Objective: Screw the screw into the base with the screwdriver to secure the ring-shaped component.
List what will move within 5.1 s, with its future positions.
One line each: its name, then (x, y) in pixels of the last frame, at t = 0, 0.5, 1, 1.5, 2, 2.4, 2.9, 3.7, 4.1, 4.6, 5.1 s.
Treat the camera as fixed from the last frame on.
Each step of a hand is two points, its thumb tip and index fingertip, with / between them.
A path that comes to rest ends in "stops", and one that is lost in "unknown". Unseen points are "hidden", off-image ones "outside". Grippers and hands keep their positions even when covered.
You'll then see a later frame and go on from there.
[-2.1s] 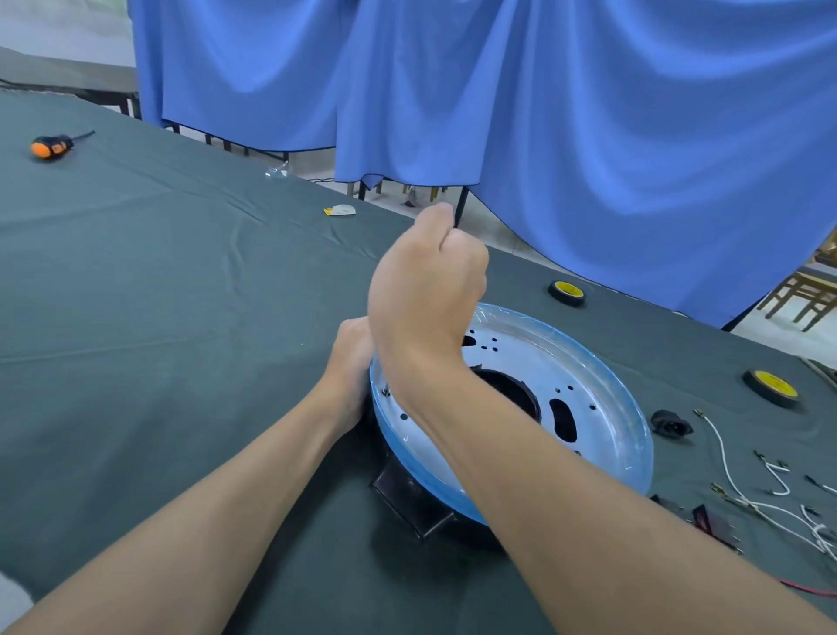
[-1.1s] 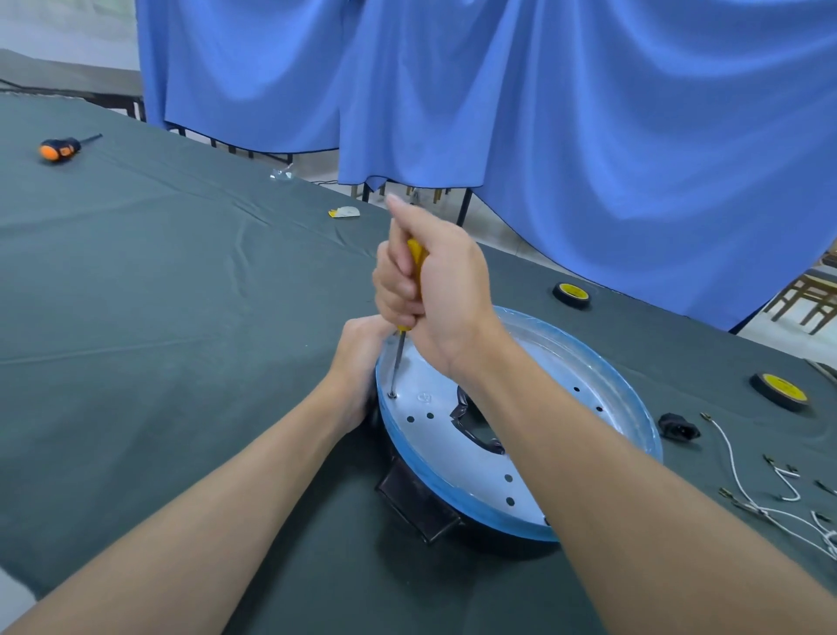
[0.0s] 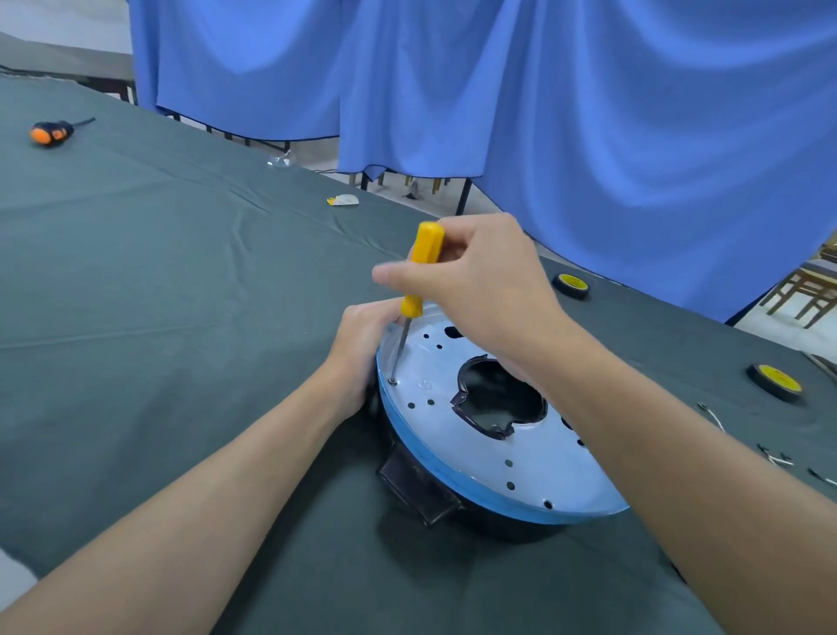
yellow-handled screwdriver: (413, 302) (540, 409) (517, 411) (524, 406) (538, 389) (445, 313) (434, 313) (442, 330) (438, 332) (437, 332) (506, 244)
round blue base with black ring: (505, 406) (499, 402) (512, 403) (520, 396) (518, 394) (521, 386) (518, 387) (523, 390) stops
small metal screw: (392, 382) (425, 388) stops
left hand: (422, 324)/(407, 330) (399, 325)/(382, 358) (406, 376)/(409, 370) (427, 353)/(411, 362) (434, 342)/(414, 355) (421, 311)/(409, 340) (425, 309)/(401, 337) (423, 318)/(407, 337) stops
right hand: (378, 261)/(436, 278) (461, 369)/(479, 378) (463, 388)/(470, 377) (467, 375)/(480, 372) (475, 372)/(482, 372) (425, 328)/(445, 342) (424, 329)/(441, 338) (431, 337)/(439, 349) (437, 341)/(436, 352) (433, 340)/(436, 357) (496, 178)/(503, 228)

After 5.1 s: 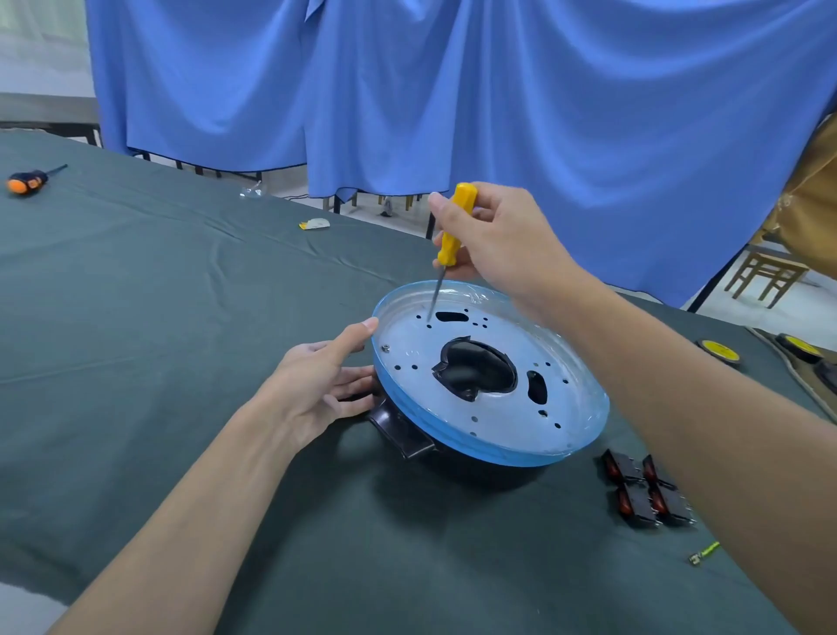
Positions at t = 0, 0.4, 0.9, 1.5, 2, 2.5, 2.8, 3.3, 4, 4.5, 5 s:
yellow-handled screwdriver: (449, 251) (426, 269) (423, 277) (403, 279) (395, 279) (394, 282) (403, 280) (407, 284) stops
right hand: (432, 198)/(445, 238) (419, 220)/(432, 238) (419, 231)/(426, 247) (375, 237)/(412, 250) (394, 249)/(411, 256) (380, 256)/(406, 259) (387, 267)/(411, 262) (397, 246)/(417, 256) (401, 261)/(428, 258) (372, 263)/(435, 257) (386, 250)/(408, 236)

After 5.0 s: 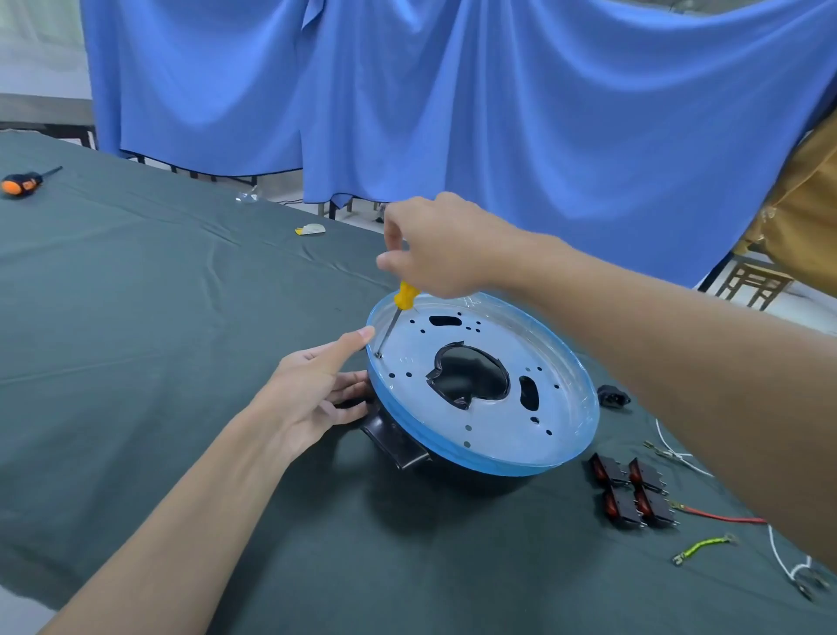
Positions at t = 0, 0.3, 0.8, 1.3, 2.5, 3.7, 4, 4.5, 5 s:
right hand: (382, 257)/(403, 244) (378, 269)/(381, 242) (373, 256)/(404, 248) (381, 263)/(392, 256) (382, 271)/(376, 245) (373, 282)/(394, 260) (378, 260)/(405, 253) (389, 250)/(403, 249) (381, 270)/(372, 247)

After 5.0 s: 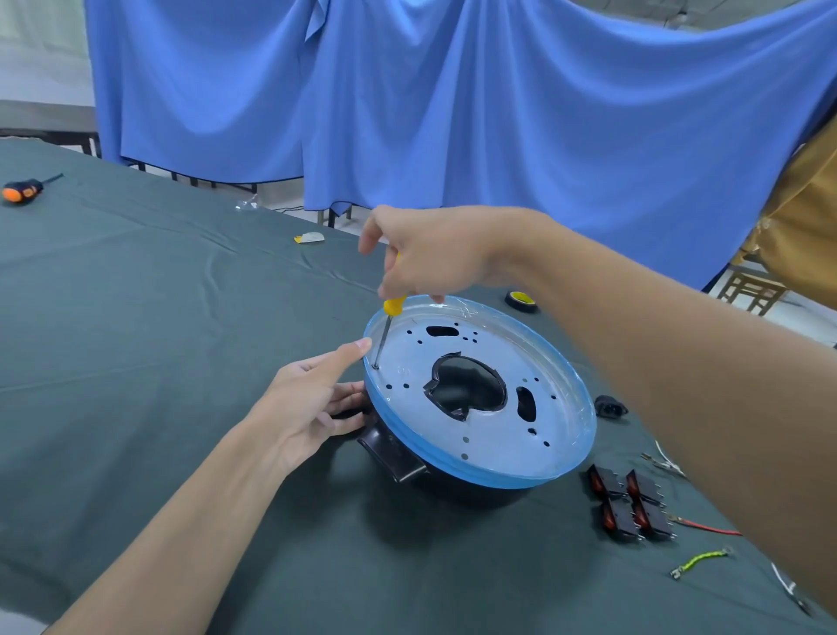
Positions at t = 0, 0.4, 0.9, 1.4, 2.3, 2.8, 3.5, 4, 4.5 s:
yellow-handled screwdriver: (394, 302) (394, 302) (397, 309) (389, 328) (385, 345) (401, 341) (388, 339) stops
round blue base with black ring: (473, 391) (475, 393) (476, 393) (477, 409) stops
small metal screw: (375, 367) (376, 367) (377, 368) (375, 399) (376, 410) (376, 409) (375, 410) (377, 408) hidden
left hand: (375, 344)/(374, 356) (380, 349)/(379, 357) (381, 355)/(381, 364) (380, 388)/(380, 394) (375, 388)/(381, 396) (372, 379)/(364, 340) (392, 370)/(392, 377) (390, 370)/(377, 387) (399, 377)/(393, 384)
right hand: (379, 282)/(370, 258) (387, 291)/(389, 279) (388, 272)/(406, 280) (381, 308)/(383, 303) (338, 311)/(389, 310) (389, 328)/(379, 296) (355, 297)/(388, 300) (376, 311)/(381, 310) (370, 306)/(409, 307)

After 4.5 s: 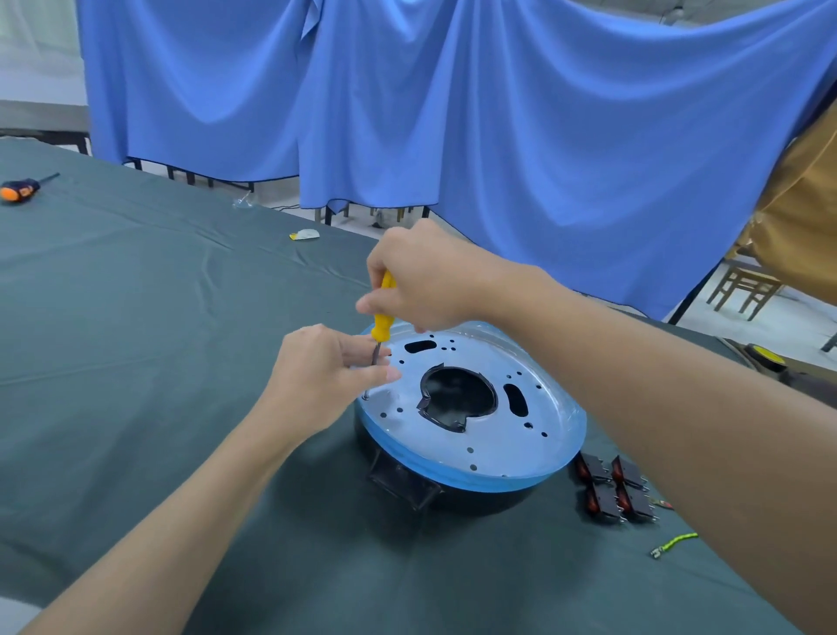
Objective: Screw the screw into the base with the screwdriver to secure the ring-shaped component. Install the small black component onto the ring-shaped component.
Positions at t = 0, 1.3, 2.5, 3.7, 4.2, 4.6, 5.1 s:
yellow-handled screwdriver: (382, 330) (381, 330) (379, 331) (396, 345) (427, 323) (625, 372) (608, 421)
left hand: (389, 367)/(384, 374) (382, 348)/(384, 358) (380, 355)/(387, 368) (353, 350)/(372, 351) (348, 348)/(364, 356) (561, 443)/(504, 419) (526, 492)/(524, 398)
right hand: (359, 297)/(397, 298) (350, 290)/(391, 295) (346, 284)/(393, 285) (389, 324)/(392, 336) (423, 296)/(437, 326) (632, 362)/(627, 365) (592, 410)/(591, 409)

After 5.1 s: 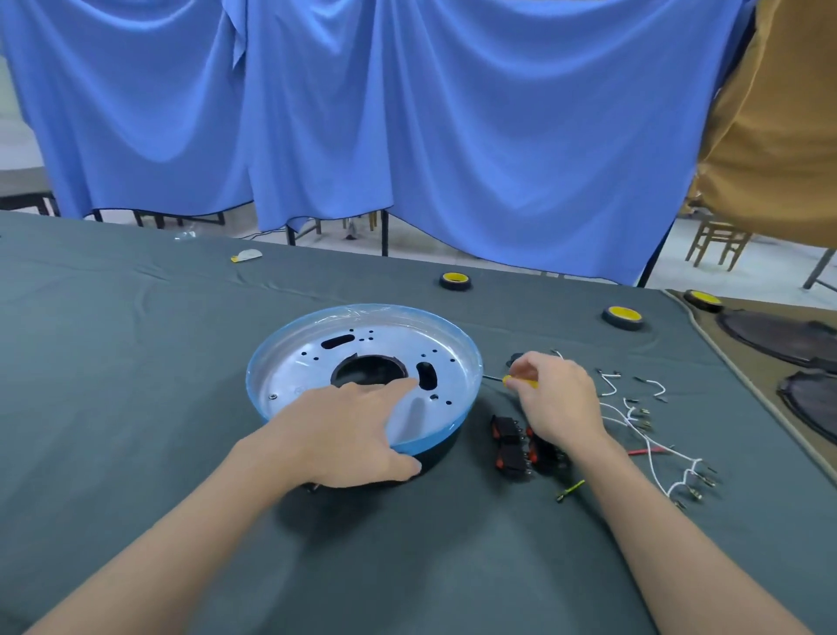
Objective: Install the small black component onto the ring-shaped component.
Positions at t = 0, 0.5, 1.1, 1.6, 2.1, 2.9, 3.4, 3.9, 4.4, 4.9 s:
yellow-handled screwdriver: (521, 382) (529, 381) (499, 351) (499, 364) (500, 378) (500, 378) (500, 378) (500, 378) (500, 378) hidden
round blue base with black ring: (365, 382) (355, 377) (317, 364) (318, 363) (317, 352) (285, 307) (311, 312) (299, 379) (303, 388) (290, 382)
left hand: (423, 459)/(425, 373) (386, 452)/(404, 360) (324, 436)/(358, 356) (334, 447)/(341, 379) (338, 430)/(353, 370) (308, 354)/(319, 256) (238, 247)/(223, 224) (223, 333)/(238, 347) (231, 337)/(250, 342) (378, 352)/(352, 342)
right hand: (509, 375)/(510, 374) (526, 374)/(524, 370) (518, 359)/(513, 356) (465, 341)/(460, 345) (400, 346)/(406, 380) (399, 317)/(363, 341) (410, 323)/(409, 337) (378, 340)/(387, 367) (407, 343)/(410, 374) (459, 369)/(451, 377)

